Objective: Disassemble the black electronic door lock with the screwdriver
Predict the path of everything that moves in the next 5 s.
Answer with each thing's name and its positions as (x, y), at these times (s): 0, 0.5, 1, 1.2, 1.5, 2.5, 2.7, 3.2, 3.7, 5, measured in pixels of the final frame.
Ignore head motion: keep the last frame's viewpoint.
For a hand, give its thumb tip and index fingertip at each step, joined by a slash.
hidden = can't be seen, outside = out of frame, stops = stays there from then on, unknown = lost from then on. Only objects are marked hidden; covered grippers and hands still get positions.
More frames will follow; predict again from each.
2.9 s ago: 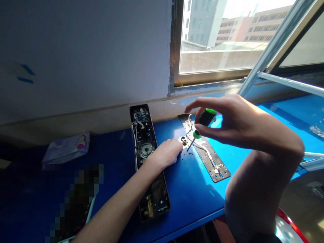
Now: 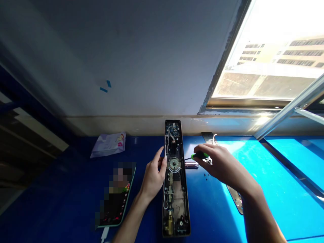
green and black screwdriver: (198, 156) (192, 180) (191, 187) (190, 186) (191, 189) stops
black electronic door lock body: (175, 174) (174, 185) (173, 191) (173, 190) (173, 187) (173, 191) (174, 189) (174, 186) (173, 188) (172, 188)
left hand: (167, 158)/(165, 147) (164, 167)/(164, 155) (163, 175)/(163, 161) (161, 170)/(160, 158) (160, 148)/(160, 142) (164, 150)/(162, 142) (165, 150)/(163, 141) (165, 150)/(164, 141) (159, 151)/(162, 141) (164, 151)/(163, 142)
right hand: (196, 158)/(195, 158) (191, 182)/(192, 186) (189, 190)/(191, 196) (190, 184)/(193, 189) (180, 159)/(181, 163) (166, 147)/(164, 150) (167, 146)/(165, 150) (167, 146)/(165, 149) (166, 147)/(164, 150) (165, 151)/(165, 158)

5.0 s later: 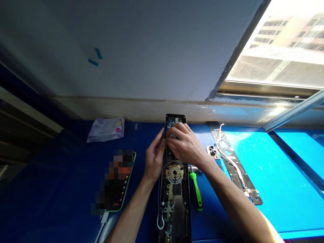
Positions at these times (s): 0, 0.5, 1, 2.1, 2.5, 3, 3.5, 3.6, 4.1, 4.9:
short white connector cable: hidden hidden hidden (173, 137) (173, 136) (174, 137) (173, 138) (174, 138) (173, 138) (216, 144)
left hand: (166, 139)/(165, 129) (150, 138)/(150, 127) (164, 143)/(168, 131) (169, 143)/(165, 129) (169, 143)/(165, 130) (170, 143)/(165, 130) (170, 143)/(166, 131) (170, 143)/(166, 131) (170, 142)/(166, 130) (214, 153)/(212, 151)
right hand: (167, 140)/(167, 146) (162, 146)/(154, 145) (174, 138)/(172, 137) (174, 141)/(176, 143) (174, 141)/(177, 143) (177, 131)/(179, 130) (178, 127)/(177, 131) (178, 127)/(177, 131) (178, 128)/(178, 131) (214, 141)/(216, 140)

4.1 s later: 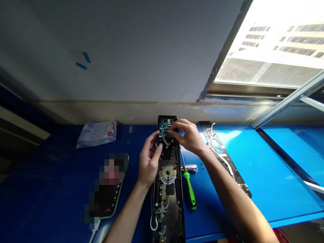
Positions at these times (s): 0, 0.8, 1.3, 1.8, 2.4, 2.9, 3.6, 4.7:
short white connector cable: (165, 139) (206, 143) (202, 145) hidden hidden hidden hidden hidden
left hand: (162, 144)/(158, 132) (205, 152)/(204, 150) (204, 152)/(201, 153) (160, 129)/(163, 123) (163, 140)/(165, 130) (162, 139)/(165, 130) (160, 137)/(163, 128) (171, 143)/(175, 140)
right hand: (169, 129)/(170, 132) (206, 140)/(207, 139) (201, 144)/(201, 142) (189, 140)/(188, 137) (179, 149)/(177, 148) (179, 149)/(174, 147) (179, 150)/(179, 160) (182, 153)/(181, 152)

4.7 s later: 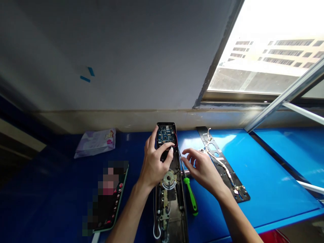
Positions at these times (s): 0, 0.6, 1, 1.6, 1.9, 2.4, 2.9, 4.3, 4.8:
green and black screwdriver: (187, 184) (187, 184) (210, 158) (197, 133) (187, 135) (176, 138) (170, 144) (173, 153) (176, 154)
left hand: (171, 149)/(175, 145) (172, 145)/(173, 136) (162, 150)/(159, 138) (161, 150)/(165, 142) (159, 153)/(166, 147) (157, 160)/(167, 156) (157, 160)/(168, 156) (162, 159)/(166, 154) (163, 159)/(166, 153)
right hand: (182, 158)/(181, 157) (189, 186)/(187, 179) (207, 159)/(203, 156) (187, 132)/(193, 120) (179, 135)/(182, 124) (168, 138)/(170, 129) (164, 141)/(164, 133) (157, 145)/(166, 143) (166, 147)/(168, 142)

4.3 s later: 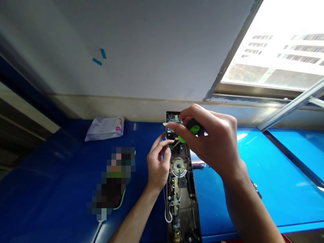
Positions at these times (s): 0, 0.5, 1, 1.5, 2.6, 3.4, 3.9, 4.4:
green and black screwdriver: (187, 132) (191, 134) (191, 134) (193, 133) (194, 135) (194, 134) (201, 130) (229, 127)
left hand: (169, 147)/(174, 142) (170, 147)/(174, 141) (170, 146)/(171, 137) (168, 147)/(169, 136) (169, 145)/(170, 136) (169, 145)/(169, 136) (172, 150)/(170, 135) (178, 148)/(178, 148)
right hand: (169, 125)/(178, 125) (178, 127)/(180, 124) (182, 127)/(179, 123) (188, 128)/(179, 119) (185, 131)/(181, 124) (190, 134)/(181, 121) (203, 132)/(189, 118) (228, 129)/(223, 115)

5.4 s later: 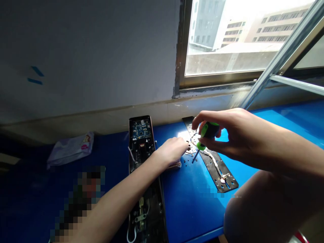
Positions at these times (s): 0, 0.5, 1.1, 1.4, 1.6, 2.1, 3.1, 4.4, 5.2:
green and black screwdriver: (205, 138) (190, 130) (135, 134) (134, 135) (132, 137) (128, 144) (136, 144) (136, 144) (139, 143)
left hand: (176, 155)/(181, 161) (169, 141)/(174, 138) (140, 159)/(150, 149) (140, 160)/(149, 152) (140, 159)/(149, 152) (140, 157)/(142, 137) (139, 157)/(144, 140) (140, 156)/(144, 140) unknown
right hand: (203, 143)/(196, 136) (185, 133)/(177, 118) (130, 140)/(127, 128) (127, 142)/(126, 129) (128, 142)/(124, 129) (115, 139)/(118, 135) (131, 140)/(120, 131) (128, 141)/(121, 134) (137, 143)/(121, 127)

